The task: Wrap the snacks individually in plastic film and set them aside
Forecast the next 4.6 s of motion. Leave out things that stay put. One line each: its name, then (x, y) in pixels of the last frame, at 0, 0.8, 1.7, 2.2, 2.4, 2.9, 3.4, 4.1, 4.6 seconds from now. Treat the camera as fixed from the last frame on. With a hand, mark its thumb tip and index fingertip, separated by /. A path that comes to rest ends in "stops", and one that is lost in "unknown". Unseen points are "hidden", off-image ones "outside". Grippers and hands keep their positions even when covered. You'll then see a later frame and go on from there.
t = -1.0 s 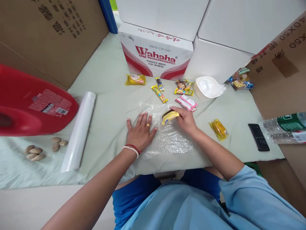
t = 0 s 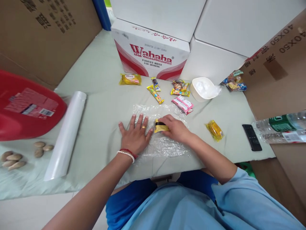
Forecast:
brown-orange snack packet: (178, 85) hidden (161, 126) (162, 124) (159, 125) (165, 128) stops
clear plastic film sheet: (160, 132) (160, 132) (160, 132) (160, 132) (160, 132) (160, 132) (164, 142) (164, 127) (162, 125)

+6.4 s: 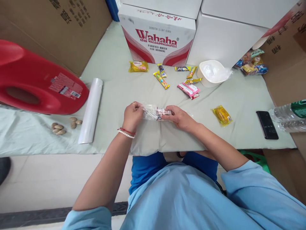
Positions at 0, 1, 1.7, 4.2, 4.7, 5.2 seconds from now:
yellow snack packet with dark stripe: hidden hidden (177, 119) (237, 67) hidden hidden
brown-orange snack packet: (164, 113) (171, 117) (179, 122) (237, 68) hidden hidden
clear plastic film sheet: (154, 112) (179, 121) (181, 122) (237, 67) hidden hidden
clear plastic film sheet: hidden hidden hidden hidden (208, 73) (213, 68)
left hand: (143, 106)/(144, 109) (167, 112)/(171, 114) (177, 120)/(174, 116) unknown
right hand: (169, 118)/(160, 118) (195, 103)/(188, 99) (183, 120)/(182, 122) (244, 69)/(241, 71) (213, 67)/(211, 67) unknown

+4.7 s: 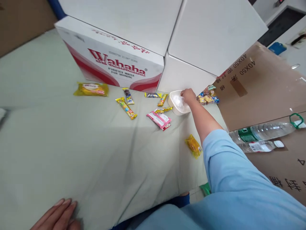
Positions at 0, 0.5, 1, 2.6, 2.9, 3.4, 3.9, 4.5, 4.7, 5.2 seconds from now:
clear plastic film sheet: (179, 101) (182, 99) (187, 96) (124, 186) (137, 177) (150, 178) (152, 190) (161, 178) (158, 183) (155, 192)

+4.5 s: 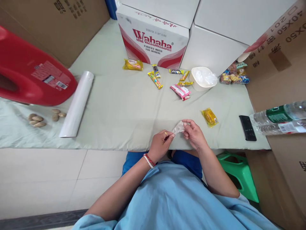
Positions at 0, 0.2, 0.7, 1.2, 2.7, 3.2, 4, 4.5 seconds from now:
clear plastic film sheet: (178, 128) (176, 131) (173, 135) (171, 133) (160, 133) (167, 129) (168, 127) (169, 124)
left hand: (174, 135)/(174, 139) (174, 135)/(174, 141) (169, 131)/(170, 134) (160, 124)/(158, 125) (142, 117)/(151, 124) (144, 111)/(148, 118) unknown
right hand: (183, 123)/(182, 122) (178, 130)/(180, 122) (179, 131)/(181, 125) (184, 130)/(186, 123) (176, 124)/(177, 125) (201, 118)/(200, 122) (165, 137)/(164, 137) (162, 134)/(162, 134)

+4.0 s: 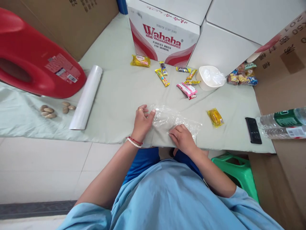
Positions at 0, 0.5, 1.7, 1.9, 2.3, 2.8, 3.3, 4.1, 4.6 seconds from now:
clear plastic film sheet: (173, 125) (174, 122) (161, 117) (165, 107) (169, 102) (168, 105) (172, 110) (171, 112) (164, 115)
right hand: (169, 135)/(168, 134) (167, 132)/(166, 132) (187, 114)/(191, 116) (183, 114)/(187, 115) (180, 113)/(184, 114) (184, 113)/(187, 115) (186, 113)/(190, 114) (189, 111)/(193, 112) (190, 113)/(194, 112)

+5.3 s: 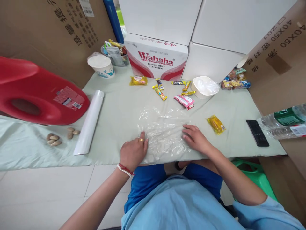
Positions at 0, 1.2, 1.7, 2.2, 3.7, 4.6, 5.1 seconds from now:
white paper bowl with blue print: (101, 66) (105, 62) (134, 77) (166, 95) (161, 100) (159, 99) (163, 101)
crumpled wad of plastic film: (99, 60) (100, 59) (124, 72) (149, 86) hidden hidden hidden
left hand: (147, 140)/(143, 132) (113, 77)/(105, 72) unknown
right hand: (183, 134)/(180, 131) (144, 136)/(141, 132) (145, 132)/(145, 132) unknown

